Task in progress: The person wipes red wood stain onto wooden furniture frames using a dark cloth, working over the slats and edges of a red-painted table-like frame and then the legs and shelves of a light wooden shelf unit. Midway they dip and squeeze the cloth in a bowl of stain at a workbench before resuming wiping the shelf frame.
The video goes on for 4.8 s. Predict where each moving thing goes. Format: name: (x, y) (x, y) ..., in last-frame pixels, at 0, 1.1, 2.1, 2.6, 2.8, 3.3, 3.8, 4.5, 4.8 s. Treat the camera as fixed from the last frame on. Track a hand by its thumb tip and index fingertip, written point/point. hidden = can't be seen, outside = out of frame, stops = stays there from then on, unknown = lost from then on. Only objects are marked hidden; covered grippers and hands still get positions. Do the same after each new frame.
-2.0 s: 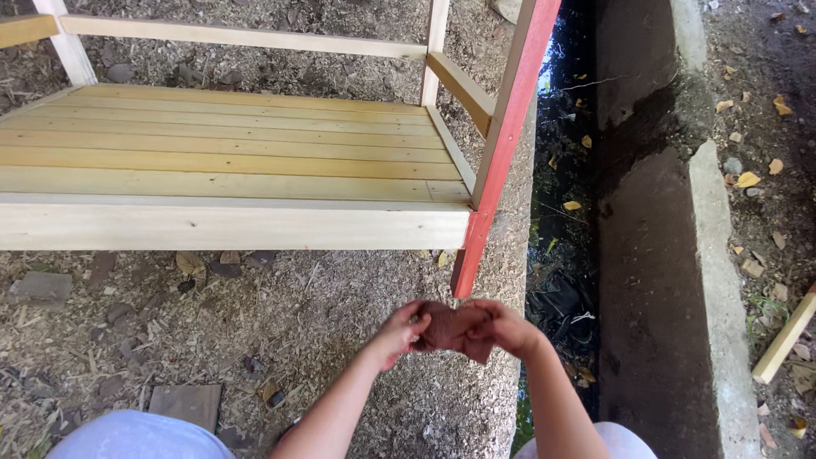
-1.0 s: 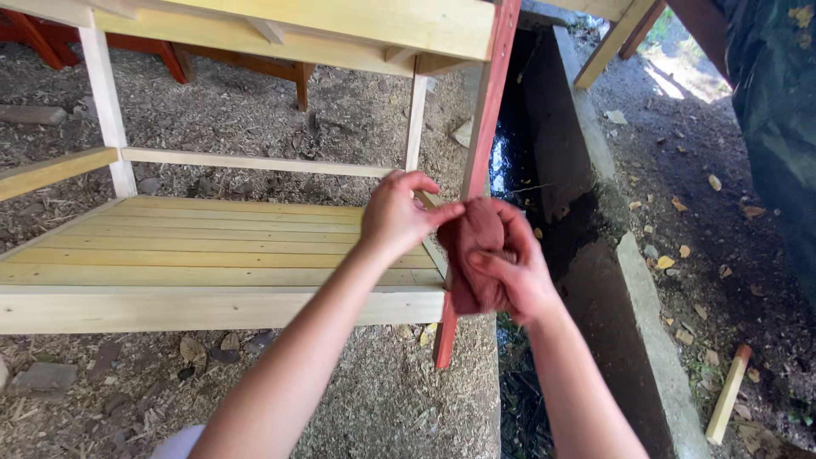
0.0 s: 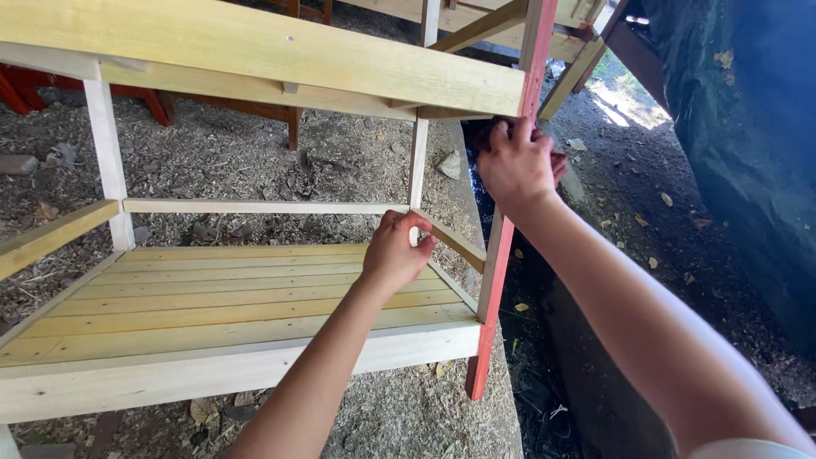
dark red stained cloth: (520, 147) (507, 184) (501, 263) (485, 305) (489, 302) (485, 303) (488, 291) (503, 310) (493, 318)
left hand: (431, 239)/(425, 229) (433, 277)/(431, 265) (422, 278)/(425, 265) (428, 296)/(435, 277) (426, 299)/(425, 281) (420, 296)/(404, 274) (422, 290)/(407, 267) (429, 296)/(411, 274) (425, 295)/(407, 276)
right hand: (496, 173)/(497, 164) (501, 206)/(492, 192) (499, 281)/(485, 269) (481, 334)/(468, 321) (495, 325)/(473, 311) (489, 322)/(469, 301) (480, 315)/(473, 300) (508, 286)/(497, 268) (500, 289)/(504, 271)

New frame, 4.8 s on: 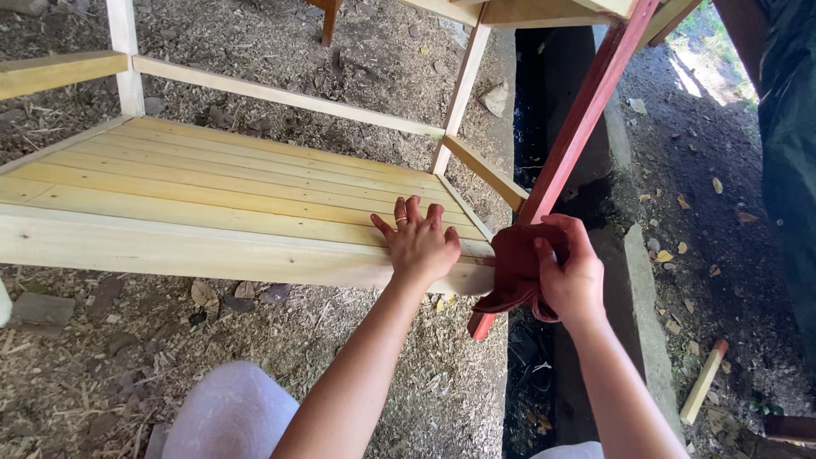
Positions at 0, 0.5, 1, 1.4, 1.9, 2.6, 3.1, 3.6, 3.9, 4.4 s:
dark red stained cloth: (520, 269) (507, 265) (558, 319) (584, 166) (531, 196) (522, 181) (558, 88) (591, 167) (530, 158) (549, 140)
left hand: (448, 231)/(432, 208) (441, 232)/(427, 205) (446, 230)/(430, 204) (450, 235)/(429, 207) (441, 233)/(426, 206) (442, 225)/(423, 205) (479, 213)/(466, 194) (452, 193)/(434, 173) (456, 178)/(439, 159) (524, 133)/(517, 118)
right hand: (537, 240)/(546, 222) (493, 251)/(499, 245) (549, 291)/(538, 287) (596, 145)/(589, 123) (514, 230)/(505, 196) (519, 197)/(514, 176) (551, 110)/(562, 92) (596, 142)/(604, 146) (559, 133)/(529, 122) (578, 131)/(559, 116)

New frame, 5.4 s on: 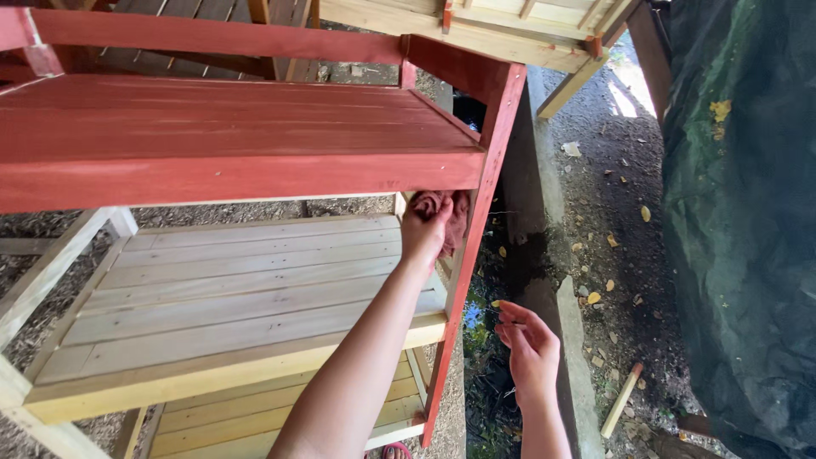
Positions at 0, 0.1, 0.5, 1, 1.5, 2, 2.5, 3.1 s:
dark red stained cloth: (439, 215) (450, 220) (462, 232) (445, 219) (433, 212) (424, 220) (441, 251) (438, 264)
left hand: (449, 203)/(435, 191) (463, 210)/(448, 194) (463, 256)/(465, 222) (457, 214)/(448, 195) (439, 202)/(435, 193) (434, 217)/(427, 191) (452, 264)/(427, 237) (447, 281)/(425, 249)
right hand: (507, 324)/(504, 306) (510, 328)/(507, 309) (494, 303)/(490, 290) (503, 295)/(497, 286) (511, 273)/(502, 264) (499, 261)/(489, 251) (503, 274)/(493, 266) (502, 280)/(493, 271)

